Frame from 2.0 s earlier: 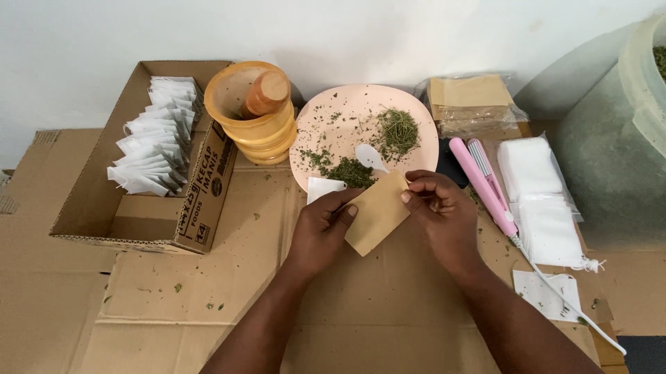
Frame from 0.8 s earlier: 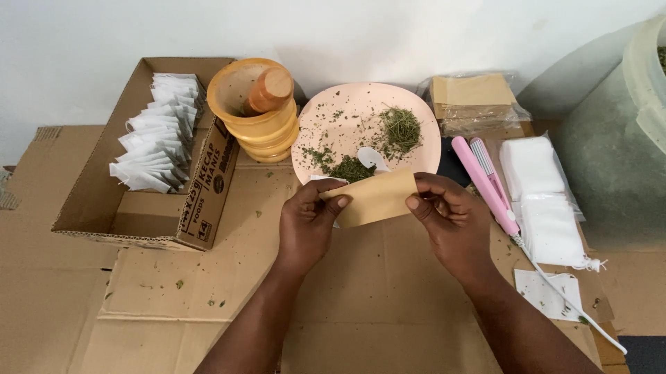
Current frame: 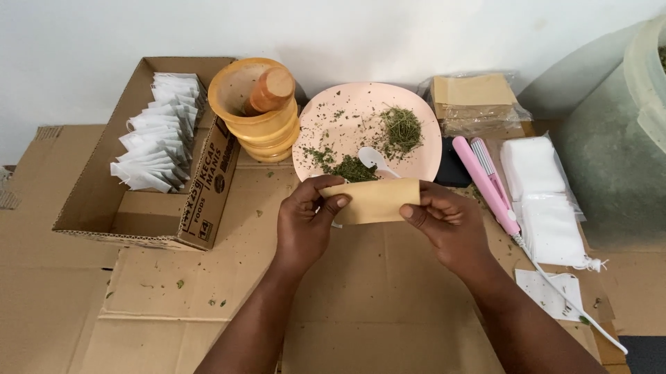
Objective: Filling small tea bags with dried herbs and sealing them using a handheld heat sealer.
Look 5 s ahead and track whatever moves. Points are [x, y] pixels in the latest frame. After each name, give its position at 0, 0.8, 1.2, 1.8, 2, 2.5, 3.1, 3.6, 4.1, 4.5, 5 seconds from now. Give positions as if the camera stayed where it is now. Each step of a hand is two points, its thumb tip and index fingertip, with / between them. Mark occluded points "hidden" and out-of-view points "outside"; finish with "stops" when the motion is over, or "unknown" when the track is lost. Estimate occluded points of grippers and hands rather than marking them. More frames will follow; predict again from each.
brown kraft paper pouch: [375, 202] [383, 196] [383, 201] [368, 235] [364, 238] [354, 223] [357, 233] [359, 245] [352, 229] stops
left hand: [343, 195]/[341, 179] [342, 198]/[349, 188] [341, 195]/[353, 188] [365, 279]/[373, 197] [346, 261]/[373, 198] [346, 250]/[360, 187] [349, 259]/[370, 200] [348, 267]/[379, 211] [319, 242]/[350, 194] [330, 269]/[337, 197] [317, 217]/[318, 189]
right hand: [402, 207]/[402, 203] [402, 205]/[396, 187] [403, 205]/[392, 181] [375, 241]/[375, 245] [371, 245]/[373, 253] [376, 241]/[374, 240] [367, 249]/[374, 249] [369, 261]/[391, 267] [367, 257]/[370, 253] [368, 261]/[365, 253] [370, 260]/[379, 261]

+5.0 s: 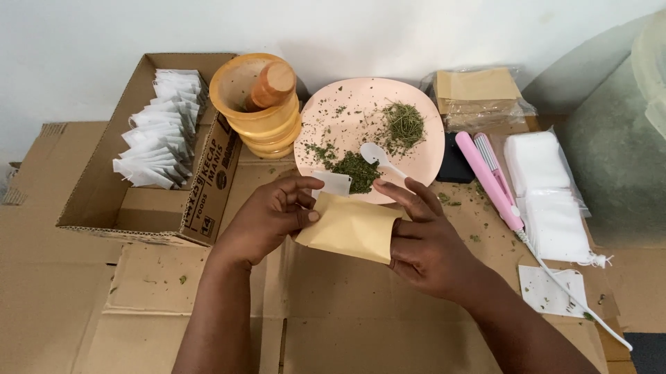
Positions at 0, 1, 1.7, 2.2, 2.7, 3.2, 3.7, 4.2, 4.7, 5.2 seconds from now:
brown kraft paper pouch: [349, 226] [354, 240] [347, 239] [337, 233] [286, 192] [285, 190] [292, 192] [314, 200] stops
white herb-filled tea bag: [331, 185] [331, 185] [331, 185] [331, 185] [331, 185] [310, 196] [317, 191] [346, 201] [338, 196] [334, 195]
left hand: [318, 213]/[319, 185] [350, 270]/[365, 206] [353, 262]/[366, 205] [336, 254]/[354, 207] [297, 206]/[299, 166] [292, 205]/[297, 165] [298, 208]/[303, 167] [321, 215]/[320, 175] [321, 219]/[322, 175] [315, 224]/[322, 173]
right hand: [372, 256]/[380, 257] [363, 267]/[382, 264] [361, 261]/[359, 260] [368, 258]/[354, 251] [384, 218]/[374, 203] [328, 183]/[322, 159] [345, 184]/[346, 178] [375, 188]/[376, 188] [368, 183]/[368, 183] [363, 185]/[366, 184]

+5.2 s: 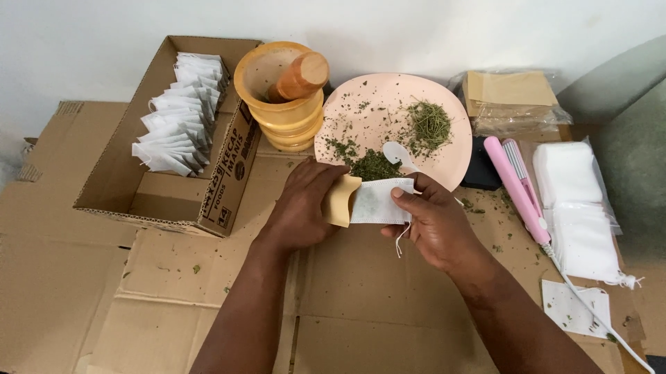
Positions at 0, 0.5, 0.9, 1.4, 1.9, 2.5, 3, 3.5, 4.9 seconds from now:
brown kraft paper pouch: [339, 201] [339, 201] [342, 202] [345, 205] [353, 212] [354, 212] [350, 210] [355, 224] [369, 185]
white herb-filled tea bag: [380, 202] [378, 203] [374, 208] [373, 211] [378, 216] [381, 219] [375, 215] [378, 236] hidden
left hand: [334, 222]/[346, 170] [334, 224]/[347, 168] [337, 224]/[348, 170] [342, 226]/[351, 173] [348, 235]/[361, 178] [349, 236]/[362, 177] [348, 234]/[364, 177] [358, 248]/[383, 196] [348, 182]/[349, 175]
right hand: [391, 186]/[393, 185] [388, 190]/[391, 189] [378, 199]/[381, 200] [381, 203]/[386, 201] [380, 214]/[388, 203] [379, 216]/[393, 201] [398, 219]/[370, 210] [386, 235]/[374, 231] [384, 218]/[376, 200]

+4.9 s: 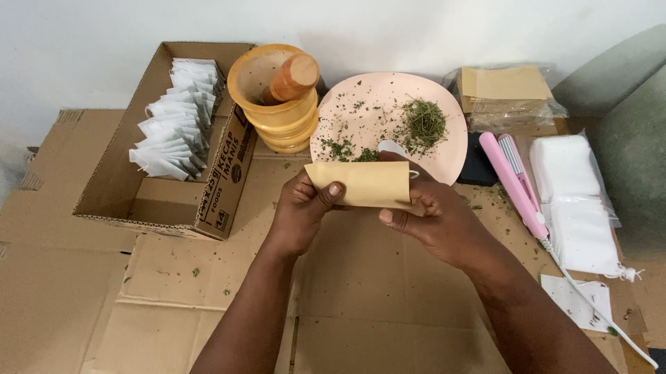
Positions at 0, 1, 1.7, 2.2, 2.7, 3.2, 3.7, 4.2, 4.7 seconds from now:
brown kraft paper pouch: [361, 184] [373, 193] [373, 196] [375, 196] [350, 177] [354, 178] [358, 181] [353, 175] [356, 180]
left hand: [340, 181]/[341, 175] [348, 190]/[355, 183] [349, 186]/[355, 178] [349, 191]/[358, 182] [328, 176]/[336, 169] [325, 186]/[332, 179] [329, 191]/[335, 184] [326, 184]/[340, 169] [331, 187]/[345, 167]
right hand: [376, 216]/[368, 199] [379, 236]/[365, 192] [380, 223]/[363, 189] [379, 226]/[374, 171] [397, 198]/[388, 185] [413, 179]/[416, 155] [418, 178]/[419, 160] [432, 168]/[428, 153] [393, 209]/[390, 183]

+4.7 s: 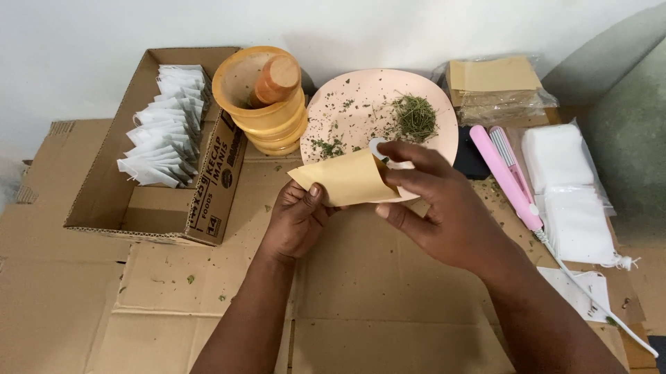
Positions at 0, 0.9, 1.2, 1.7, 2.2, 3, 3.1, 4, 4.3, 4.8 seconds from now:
brown kraft paper pouch: [344, 180] [335, 189] [331, 196] [331, 194] [332, 195] [338, 205] [336, 204] [324, 199] [328, 210] [336, 217]
left hand: [319, 188]/[334, 167] [307, 177]/[323, 167] [287, 173]/[333, 169] [292, 171]/[330, 173] [295, 175]/[331, 173] [298, 182]/[332, 176] [292, 182]/[330, 175] [285, 189]/[318, 176] [301, 224]/[316, 175] [332, 231]/[356, 182]
right hand: [380, 209]/[377, 182] [355, 231]/[347, 192] [360, 215]/[353, 208] [359, 212]/[352, 192] [355, 218]/[354, 201] [343, 233]/[364, 237] [345, 230]/[353, 220] [360, 211]/[360, 206] stops

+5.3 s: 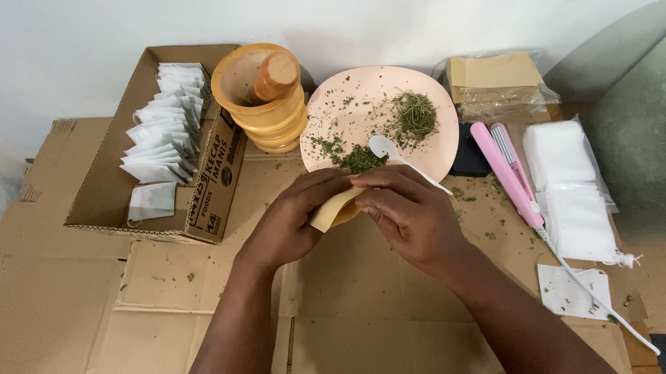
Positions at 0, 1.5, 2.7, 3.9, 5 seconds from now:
brown kraft paper pouch: [336, 210] [356, 219] [357, 216] [349, 213] [360, 223]
pink handheld heat sealer: [509, 175] [509, 175] [509, 175] [507, 175] [389, 192]
left hand: [324, 214]/[354, 180] [347, 183]/[356, 190] [344, 177]/[348, 188] [337, 180]/[325, 203] [348, 191]/[353, 191]
right hand: [362, 203]/[358, 199] [375, 189]/[382, 173] [381, 185]/[385, 195] [495, 178]/[520, 148] [397, 218]/[392, 180]

